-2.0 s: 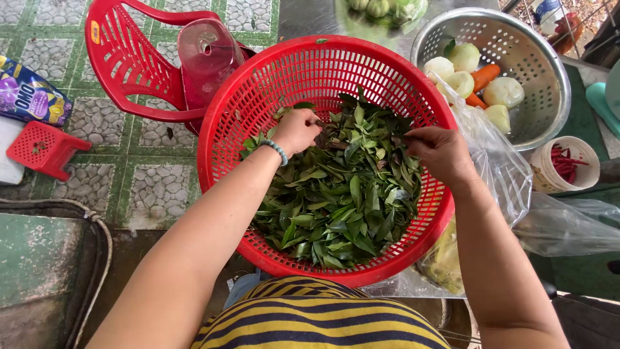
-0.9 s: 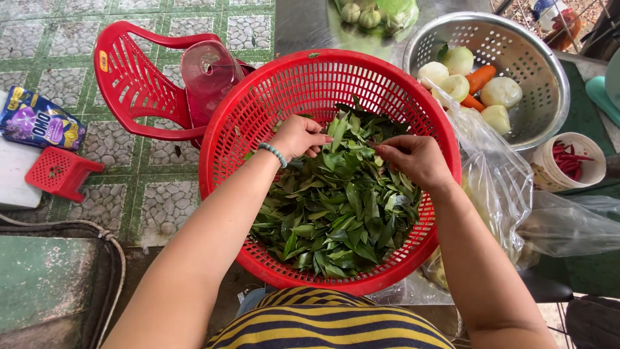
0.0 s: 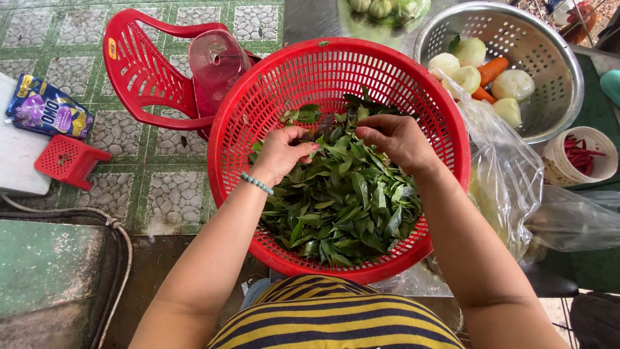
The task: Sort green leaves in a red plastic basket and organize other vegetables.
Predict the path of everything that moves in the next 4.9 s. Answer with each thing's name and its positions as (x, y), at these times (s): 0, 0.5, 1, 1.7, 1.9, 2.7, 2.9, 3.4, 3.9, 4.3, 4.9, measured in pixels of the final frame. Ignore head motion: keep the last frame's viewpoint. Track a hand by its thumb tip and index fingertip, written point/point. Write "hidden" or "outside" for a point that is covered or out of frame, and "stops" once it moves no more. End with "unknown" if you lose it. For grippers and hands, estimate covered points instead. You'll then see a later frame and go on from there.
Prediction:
small bunch of wilted leaves: (316, 145) (329, 132) (310, 149) (320, 169) (333, 171) (301, 180) (296, 179) (291, 180) (292, 182) (288, 187) (155, 244)
left hand: (315, 145)/(313, 143) (326, 148)/(325, 148) (306, 158)/(305, 156) (320, 169)/(327, 165) (329, 162)/(337, 164) (298, 181)/(302, 172) (292, 179)/(294, 171) (288, 183)/(290, 173) (292, 186)/(296, 175) (288, 188)/(292, 176) (148, 268)/(126, 236)
right hand: (357, 138)/(356, 126) (345, 139)/(338, 131) (381, 165)/(375, 153) (372, 152)/(373, 153) (341, 177)/(338, 170) (333, 160)/(330, 156) (345, 144)/(334, 141) (357, 134)/(348, 130) (354, 128)/(339, 115) (325, 145)/(329, 144) (202, 245)/(161, 221)

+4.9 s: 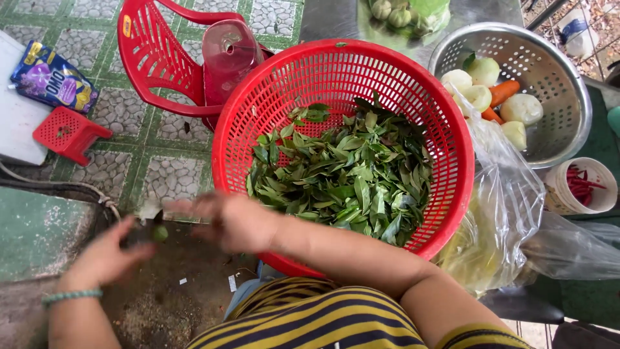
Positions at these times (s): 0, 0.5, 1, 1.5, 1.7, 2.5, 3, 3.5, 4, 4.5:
pile of green leaves: (343, 176) (343, 176) (343, 176) (343, 176) (343, 176) (343, 176) (343, 176) (351, 174) (344, 164) (342, 162)
brown leaf: hidden hidden hidden (412, 127) (411, 158) (396, 150) hidden hidden hidden hidden
dark withered leaf: hidden hidden hidden hidden hidden hidden (303, 170) (280, 147) hidden hidden
left hand: (150, 251)/(131, 216) (183, 223)/(169, 204) (312, 238)/(315, 195) (339, 266)/(362, 214) (341, 261)/(372, 225) (288, 175)/(293, 165) (305, 171)/(303, 164) (278, 131)/(280, 129) (158, 206)/(156, 192) (257, 188)/(233, 165)
right hand: (213, 232)/(176, 203) (391, 147)/(394, 136) (409, 124)/(401, 114) (414, 115)/(412, 115) (418, 140)/(417, 135) (401, 144)/(402, 143) (280, 276)/(248, 262) (354, 238)/(346, 234) (401, 146)/(404, 124) (350, 153)/(386, 121)

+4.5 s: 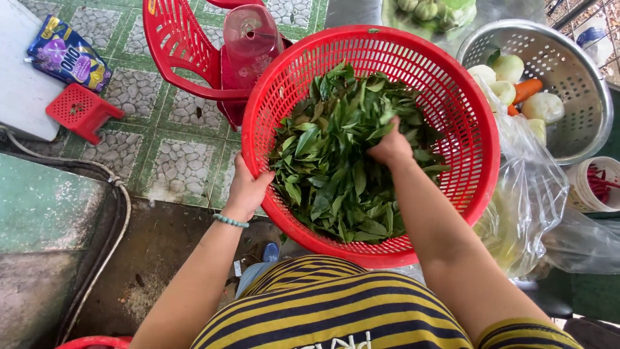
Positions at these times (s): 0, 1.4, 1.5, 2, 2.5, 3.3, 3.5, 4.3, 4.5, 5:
pile of green leaves: (354, 153) (331, 161) (331, 160) (337, 157) (346, 162) (353, 153) stops
thin green stem: hidden hidden hidden hidden hidden hidden hidden (345, 183) (243, 159) hidden
left hand: (271, 173)/(248, 150) (256, 205)/(264, 191) (260, 207)/(266, 196) (261, 204)/(264, 199) (198, 196)/(196, 185) (289, 137)/(282, 127) (326, 144)/(326, 132) (333, 191)/(323, 198) (222, 174)/(227, 170) (229, 179)/(213, 154)
right hand: (362, 144)/(398, 115) (339, 180)/(337, 149) (332, 190)/(316, 164) (336, 158)/(344, 151) (360, 173)/(357, 132) (400, 119)/(405, 115) (377, 114)/(387, 104) (365, 174)/(361, 174) (407, 157)/(414, 156) (329, 130)/(332, 125)

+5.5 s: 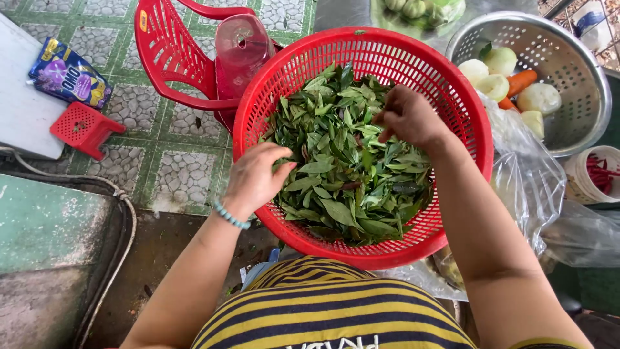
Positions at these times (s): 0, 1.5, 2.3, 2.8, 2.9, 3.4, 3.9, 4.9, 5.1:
left hand: (293, 165)/(288, 154) (284, 141)/(283, 138) (161, 175)/(131, 163) (376, 152)/(372, 150) (378, 162)/(373, 153) (339, 147)/(339, 141) (278, 155)/(279, 148) (171, 197)/(156, 190) (226, 159)/(218, 148)
right hand: (385, 113)/(382, 112) (364, 171)/(361, 164) (392, 171)/(391, 167) (419, 172)/(419, 167) (424, 166)/(427, 158) (366, 144)/(369, 129) (344, 159)/(351, 149) (353, 116)/(355, 108) (354, 125)/(354, 111)

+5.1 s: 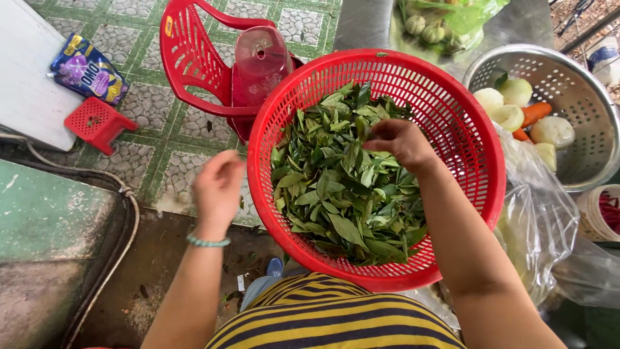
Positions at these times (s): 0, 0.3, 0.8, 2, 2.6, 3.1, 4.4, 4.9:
pile of green leaves: (347, 174) (347, 174) (347, 174) (364, 170) (361, 164) (352, 159) (365, 166) (365, 166)
left hand: (242, 166)/(235, 154) (336, 157)/(338, 140) (188, 214)/(179, 206) (212, 175)/(160, 153) (276, 201)/(241, 159) (277, 202)/(241, 157) (344, 158)/(339, 158) (314, 141)/(312, 139)
right hand: (370, 143)/(370, 129) (349, 171)/(344, 159) (361, 118)/(350, 117) (358, 249)/(323, 241) (410, 141)/(418, 102) (401, 216)/(418, 172) (441, 171)/(434, 164) (413, 184)/(412, 175)

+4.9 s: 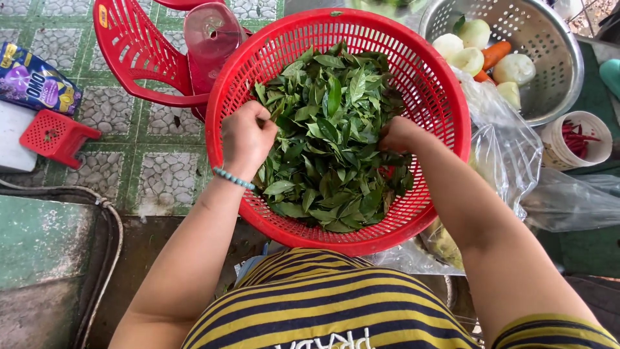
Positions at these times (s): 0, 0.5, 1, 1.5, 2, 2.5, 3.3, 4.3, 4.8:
left hand: (270, 121)/(267, 119) (126, 178)/(125, 162) (251, 148)/(244, 138) (287, 170)/(292, 142) (279, 151)/(290, 140) (287, 155)/(284, 149) (264, 136)/(248, 116) (276, 155)/(283, 152) (270, 145)/(276, 141)
right hand: (381, 150)/(380, 141) (405, 126)/(397, 124) (392, 167)/(394, 162) (388, 155)/(392, 153) (365, 186)/(357, 178) (364, 136)/(364, 114) (299, 182)/(293, 179) (334, 166)/(319, 146) (337, 136)/(328, 130)

